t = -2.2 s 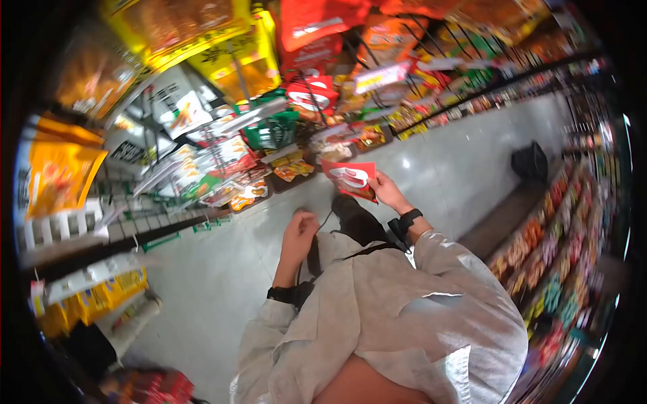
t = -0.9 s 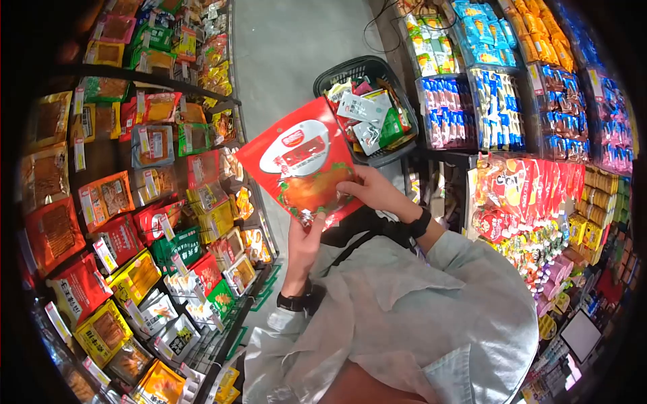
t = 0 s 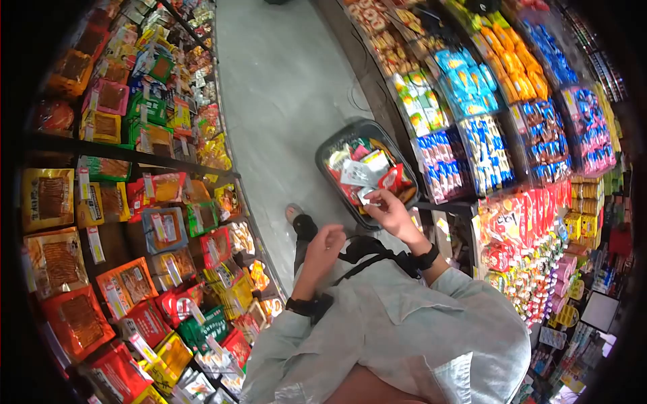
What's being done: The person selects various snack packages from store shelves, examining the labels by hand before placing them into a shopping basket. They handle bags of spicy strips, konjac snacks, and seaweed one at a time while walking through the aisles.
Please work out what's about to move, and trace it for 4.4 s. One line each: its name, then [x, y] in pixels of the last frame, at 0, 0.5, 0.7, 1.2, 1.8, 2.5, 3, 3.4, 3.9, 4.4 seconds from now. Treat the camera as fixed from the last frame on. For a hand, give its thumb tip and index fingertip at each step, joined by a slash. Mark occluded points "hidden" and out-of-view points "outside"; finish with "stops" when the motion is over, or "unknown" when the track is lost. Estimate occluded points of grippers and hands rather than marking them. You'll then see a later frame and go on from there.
left hand: [343, 238]/[339, 227] [232, 184]/[234, 178] [242, 158]/[244, 153] [249, 42]/[251, 43] outside outside outside outside outside outside
right hand: [367, 208]/[368, 199] [257, 176]/[256, 169] [248, 140]/[250, 136] [262, 31]/[264, 31] outside outside outside outside outside outside

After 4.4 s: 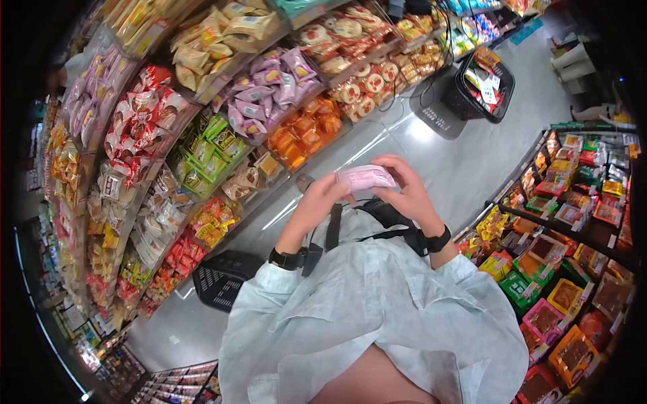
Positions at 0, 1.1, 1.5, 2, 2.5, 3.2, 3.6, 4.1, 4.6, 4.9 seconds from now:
small pink wrapped cake: [365, 179] [368, 276] [348, 300] [459, 271] [495, 231] [368, 173] [288, 133] [272, 103] [268, 96] [265, 97]
left hand: [346, 184]/[351, 178] [352, 290]/[342, 264] [336, 302]/[336, 293] [445, 281]/[444, 274] [484, 254]/[476, 231] [352, 173]/[351, 173] [274, 146]/[285, 149] [263, 102]/[268, 114] [268, 96]/[273, 114] [269, 95]/[271, 110]
right hand: [374, 191]/[376, 165] [376, 277]/[366, 263] [359, 307]/[355, 290] [469, 266]/[463, 253] [500, 229]/[488, 217] [375, 183]/[365, 158] [355, 123]/[346, 113] [345, 47]/[340, 47] [334, 40]/[326, 39] [336, 28]/[330, 30]

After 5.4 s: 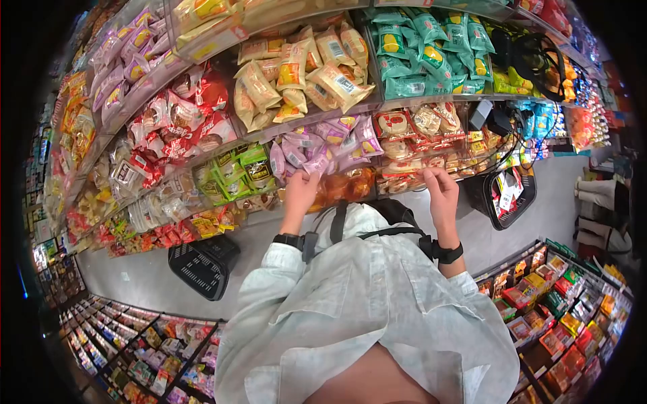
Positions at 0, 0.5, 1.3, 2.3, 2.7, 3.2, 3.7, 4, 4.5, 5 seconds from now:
round rice cracker in red-edged wrapper: [409, 168] [417, 241] [447, 310] [497, 313] [521, 290] [515, 306] [504, 310] [483, 313] [440, 308] [420, 256]
left hand: [314, 174]/[310, 181] [324, 187]/[320, 190] [446, 313]/[452, 300] [495, 312]/[501, 306] [517, 290]/[520, 282] [510, 311]/[511, 304] [502, 319]/[501, 314] [479, 324]/[478, 322] [430, 330]/[428, 315] [392, 315]/[388, 307]
right hand: [426, 173]/[421, 172] [437, 261]/[431, 261] [454, 328]/[454, 324] [491, 326]/[504, 321] [522, 297]/[527, 289] [520, 306]/[523, 299] [506, 322]/[511, 315] [490, 318]/[493, 307] [449, 313]/[451, 301] [436, 262]/[435, 255]

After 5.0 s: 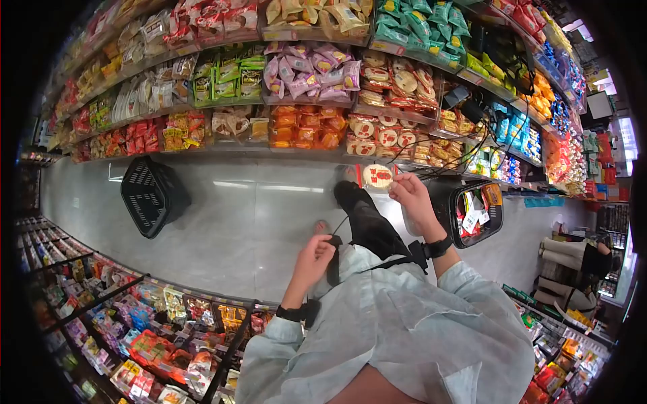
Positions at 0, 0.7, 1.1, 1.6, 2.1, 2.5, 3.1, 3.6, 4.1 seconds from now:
round rice cracker in red-edged wrapper: [377, 176] [376, 93] [374, 94] [374, 94] hidden hidden hidden hidden hidden
green and black snack packet: hidden hidden hidden hidden [227, 70] [227, 70] [195, 79] [147, 141] [201, 208]
left hand: [332, 249]/[329, 238] [341, 144]/[337, 140] [333, 135]/[330, 130] [252, 199]/[253, 191] [211, 212]/[214, 208] [172, 181]/[174, 177] [174, 128]/[179, 125] [141, 145]/[147, 138] [174, 212]/[177, 189]
right hand: [394, 185]/[394, 181] [387, 97]/[388, 93] [385, 98]/[387, 93] [320, 124]/[322, 118] [246, 130]/[244, 122] [222, 78]/[233, 72] [204, 79]/[205, 79] [153, 170]/[154, 164] [194, 218]/[203, 209]

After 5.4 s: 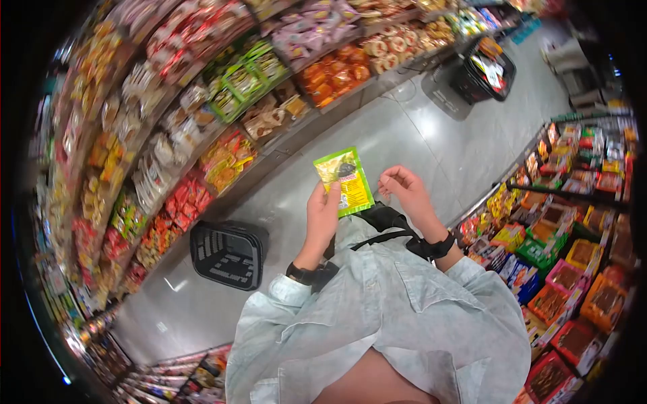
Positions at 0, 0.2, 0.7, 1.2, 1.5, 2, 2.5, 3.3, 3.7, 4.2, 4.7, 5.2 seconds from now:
green and black snack packet: [344, 182] [296, 181] [305, 133] [270, 92] [233, 88] [243, 70] [241, 80] stops
green and black snack packet: hidden hidden hidden hidden hidden hidden hidden [439, 129] [476, 135] [509, 93] [492, 67] [502, 116]
left hand: [337, 183]/[344, 177] [297, 200]/[297, 186] [266, 175]/[267, 161] [269, 94]/[265, 90] [230, 88]/[231, 90] [246, 66]/[239, 64] [230, 47]/[232, 45] [461, 112]/[459, 111] [502, 121]/[501, 121] [524, 68]/[522, 70] [496, 37]/[494, 43] [501, 76]/[501, 82]
right hand: [384, 179]/[381, 178] [307, 198]/[306, 178] [309, 124]/[304, 127] [281, 78]/[270, 75] [283, 58]/[278, 61] [305, 80]/[306, 82] [329, 90]/[327, 91] [471, 138]/[468, 129] [499, 154]/[498, 151] [523, 104]/[523, 105] [511, 61]/[507, 61] [527, 121]/[524, 120]

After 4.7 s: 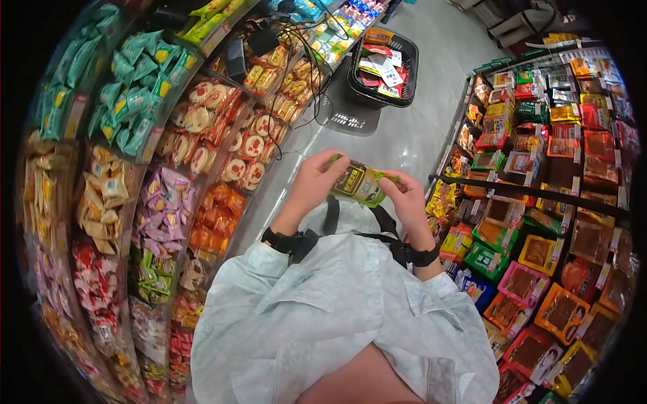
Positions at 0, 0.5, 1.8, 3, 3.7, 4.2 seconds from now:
green and black snack packet: [359, 182] [387, 226] [258, 355] [163, 272] stops
green and black snack packet: hidden hidden hidden hidden [142, 275] [165, 288]
left hand: [347, 160]/[349, 163] [364, 227]/[368, 226] [254, 376]/[251, 369] [162, 302]/[160, 298] [151, 275]/[139, 268] [166, 296]/[164, 291]
right hand: [381, 181]/[377, 173] [417, 242]/[414, 239] [269, 387]/[258, 384] [184, 308]/[180, 296] [201, 311]/[201, 304] [207, 289]/[204, 283]

